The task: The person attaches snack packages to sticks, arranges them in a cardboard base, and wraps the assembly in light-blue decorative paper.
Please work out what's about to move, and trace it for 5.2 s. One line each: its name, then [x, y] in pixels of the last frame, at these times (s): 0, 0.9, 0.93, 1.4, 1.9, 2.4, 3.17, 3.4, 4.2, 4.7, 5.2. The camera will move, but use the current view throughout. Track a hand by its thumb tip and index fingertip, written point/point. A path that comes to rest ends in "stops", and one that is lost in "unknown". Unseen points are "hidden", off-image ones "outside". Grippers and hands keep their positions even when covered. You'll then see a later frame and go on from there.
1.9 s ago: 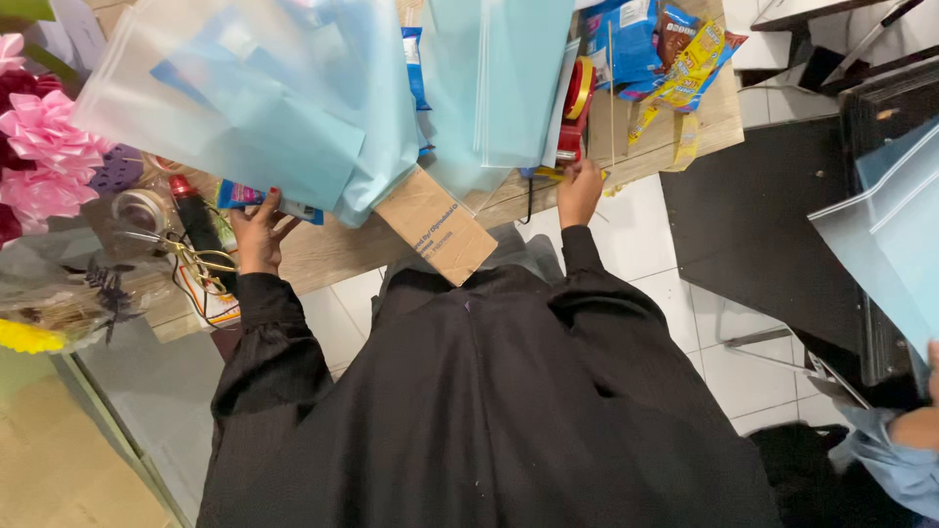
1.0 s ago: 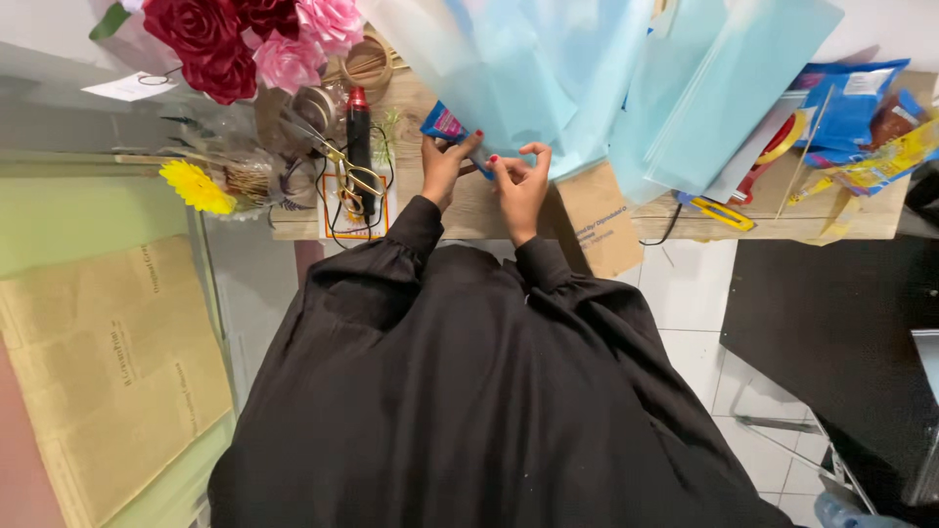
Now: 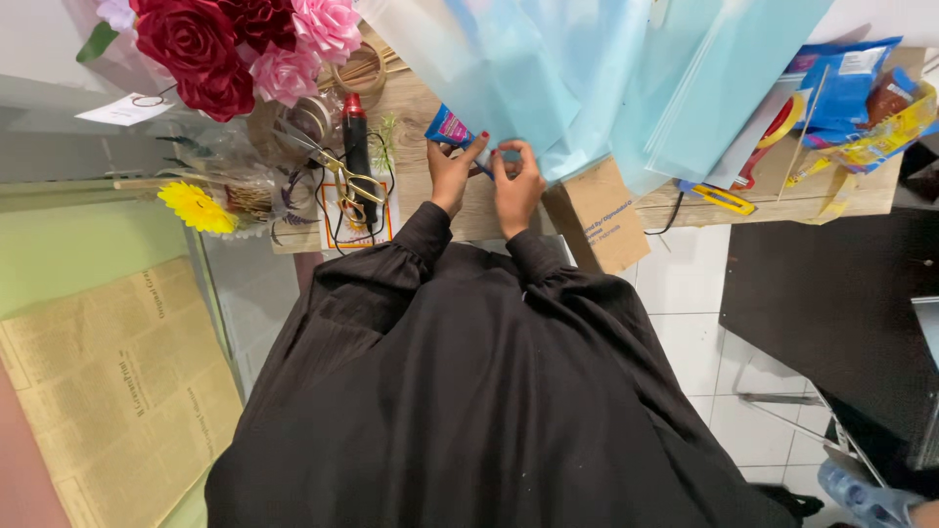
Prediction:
snack bouquet with cardboard base and light-blue wrap: [546, 103] [546, 109] [549, 107] [553, 108] [558, 107] [557, 105] [565, 86] [552, 70] [551, 74] [545, 72] [528, 65]
left hand: [494, 129]/[452, 123] [456, 106]/[450, 122] [455, 101]/[439, 111] [406, 21]/[404, 29] [379, 62]/[354, 52] outside outside outside outside outside outside
right hand: [495, 148]/[501, 143] [546, 230]/[585, 170] [549, 231]/[585, 171] [562, 230]/[582, 177] [582, 213]/[584, 179] [586, 210]/[584, 181] [657, 207]/[662, 194] [775, 185]/[785, 172] [739, 190]/[730, 193] [744, 127]/[757, 102] outside/[516, 17]

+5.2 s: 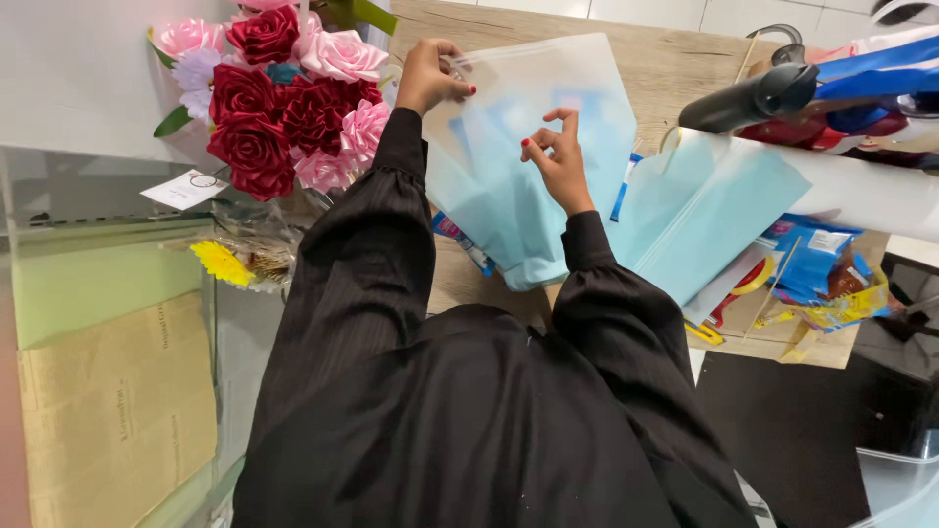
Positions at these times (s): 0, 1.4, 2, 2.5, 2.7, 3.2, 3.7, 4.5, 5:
snack bouquet with cardboard base and light-blue wrap: [528, 198] [527, 191] [527, 192] [529, 188] [533, 190] [546, 208] [564, 219] [518, 224] [515, 229]
left hand: [489, 98]/[482, 74] [484, 91]/[479, 67] [480, 91]/[474, 68] [470, 62]/[465, 56] [453, 35]/[442, 13] [448, 201]/[444, 187] [425, 246]/[440, 248] [501, 337]/[495, 280] [514, 337]/[489, 287]
right hand: [521, 138]/[524, 163] [493, 132]/[533, 119] [514, 154]/[544, 138] [543, 189]/[543, 183] [536, 272]/[559, 250] [552, 325]/[569, 281] [546, 313]/[621, 288] [520, 290]/[523, 286] [518, 302]/[527, 276]

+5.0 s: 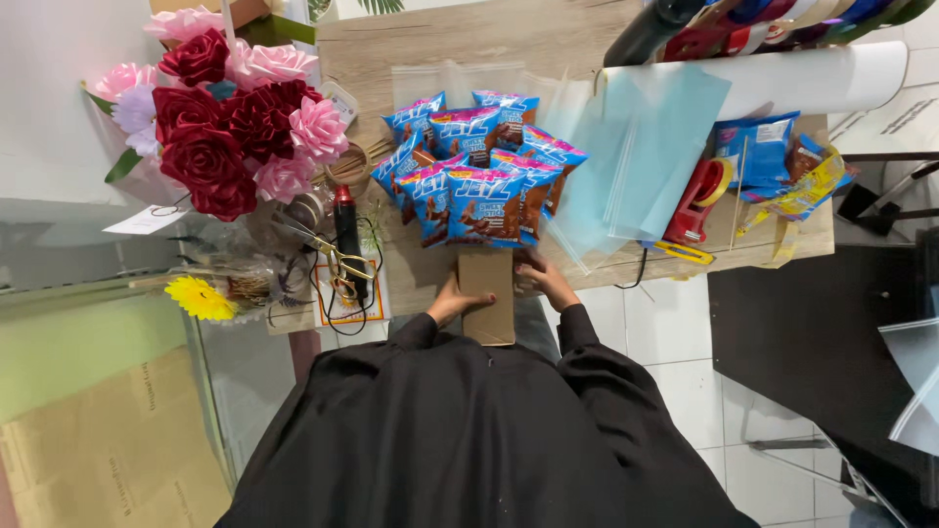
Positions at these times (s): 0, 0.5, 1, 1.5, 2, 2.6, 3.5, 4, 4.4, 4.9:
snack bouquet with cardboard base and light-blue wrap: [484, 205] [481, 200] [482, 188] [480, 194] [481, 199] [488, 192] [483, 193] [476, 185] [502, 159] [498, 163]
left hand: [513, 304]/[477, 270] [511, 296]/[469, 248] [506, 294]/[467, 240] [511, 290]/[468, 244] [504, 276]/[466, 248] [504, 278]/[476, 244] [509, 272]/[477, 249] [493, 275]/[468, 241] [476, 244]/[495, 240] [463, 253]/[487, 237]
right hand: [507, 274]/[509, 250] [489, 289]/[502, 244] [489, 281]/[505, 233] [488, 280]/[496, 245] [489, 278]/[500, 242] [498, 278]/[512, 231] [492, 282]/[503, 249] [493, 298]/[522, 235] [490, 319]/[552, 240] [479, 330]/[547, 251]

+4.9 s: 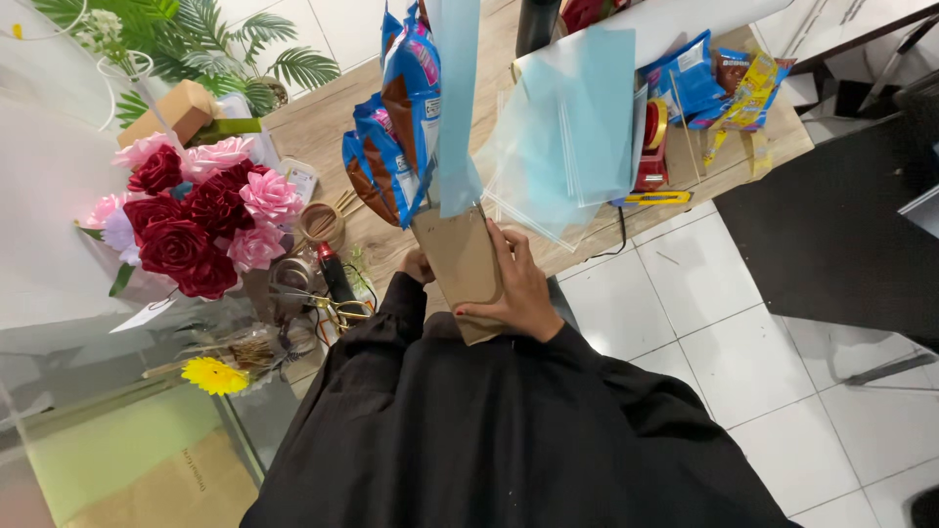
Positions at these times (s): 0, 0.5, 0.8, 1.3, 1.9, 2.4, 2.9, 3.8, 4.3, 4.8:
snack bouquet with cardboard base and light-blue wrap: [433, 169] [440, 189] [432, 202] [435, 204] [441, 187] [435, 182] [437, 180] [435, 181] [434, 186] [436, 189]
left hand: [436, 262]/[451, 239] [477, 263]/[446, 255] [473, 269]/[449, 266] [477, 267]/[449, 252] [480, 252]/[452, 242] [478, 242]/[444, 232] [474, 243]/[442, 236] [471, 242]/[442, 234] [463, 244]/[438, 238] [463, 242]/[435, 236]
right hand: [457, 321]/[492, 226] [476, 296]/[487, 226] [476, 303]/[475, 233] [467, 284]/[475, 233] [464, 265]/[478, 222] [460, 259]/[471, 223] [461, 257]/[473, 223] [462, 260]/[479, 232] [467, 262]/[483, 231] [508, 245]/[516, 217]

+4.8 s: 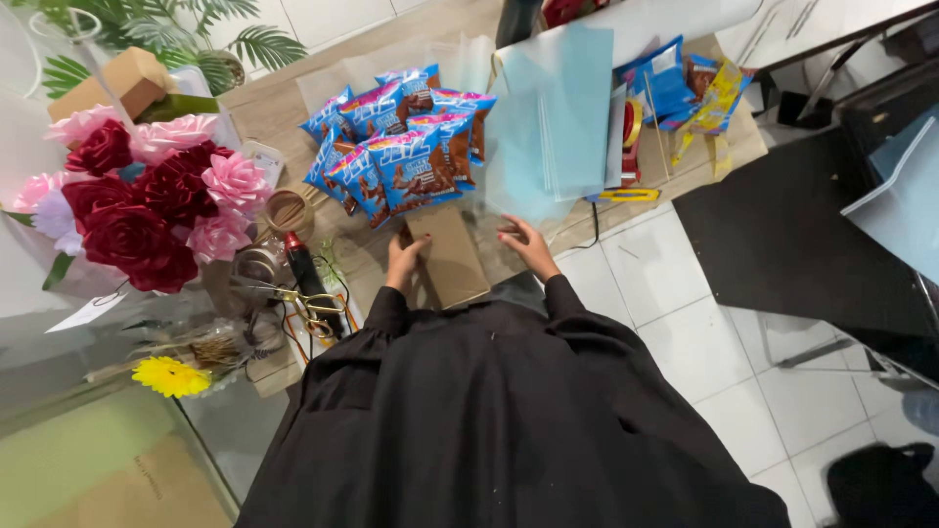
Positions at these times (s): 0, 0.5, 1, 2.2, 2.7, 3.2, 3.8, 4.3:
translucent light-blue wrapping sheet: hidden hidden [610, 111] [665, 98] [662, 98] [677, 95] stops
stack of light-blue wrapping sheets: [552, 125] [552, 125] [554, 124] [562, 130] [562, 128] [570, 136] [577, 139] [579, 139]
left hand: [443, 234]/[413, 228] [435, 239]/[393, 225] [514, 238]/[500, 222] [562, 228]/[531, 224] [568, 234]/[531, 221] [564, 241]/[528, 224] [569, 240]/[532, 220] [574, 241]/[533, 218]
right hand: [489, 238]/[497, 210] [549, 203]/[575, 165] [559, 191]/[602, 129] [670, 150]/[715, 136] [660, 158]/[717, 141] [687, 151]/[751, 133] [692, 144]/[756, 119] [679, 145]/[724, 120]

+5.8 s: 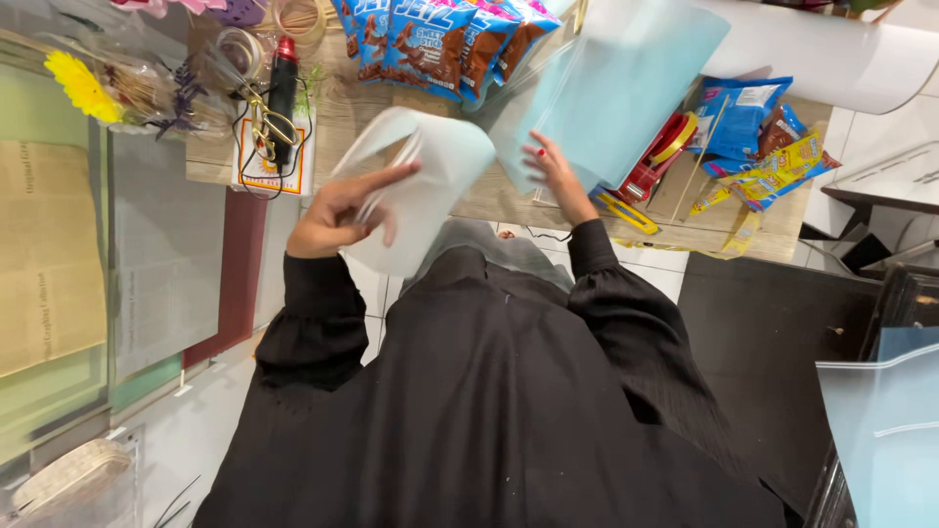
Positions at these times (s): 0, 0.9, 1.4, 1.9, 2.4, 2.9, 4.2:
snack bouquet with cardboard base and light-blue wrap: [433, 51] [433, 51] [433, 51] [433, 51] [433, 51] [429, 50] outside
translucent light-blue wrapping sheet: [418, 183] [489, 130] [501, 118] [484, 103] [513, 137] [548, 131] [519, 108]
left hand: [377, 242]/[407, 174] [402, 204]/[405, 134] [407, 177]/[387, 118] [385, 138]/[371, 140] [496, 195]/[480, 158] [426, 151]/[388, 141] [408, 65]/[404, 59]
right hand: [537, 149]/[526, 126] [536, 140]/[552, 115] [556, 127]/[566, 112] [534, 161]/[547, 148] [521, 230]/[556, 177] [515, 212]/[516, 197] [470, 153]/[472, 153]

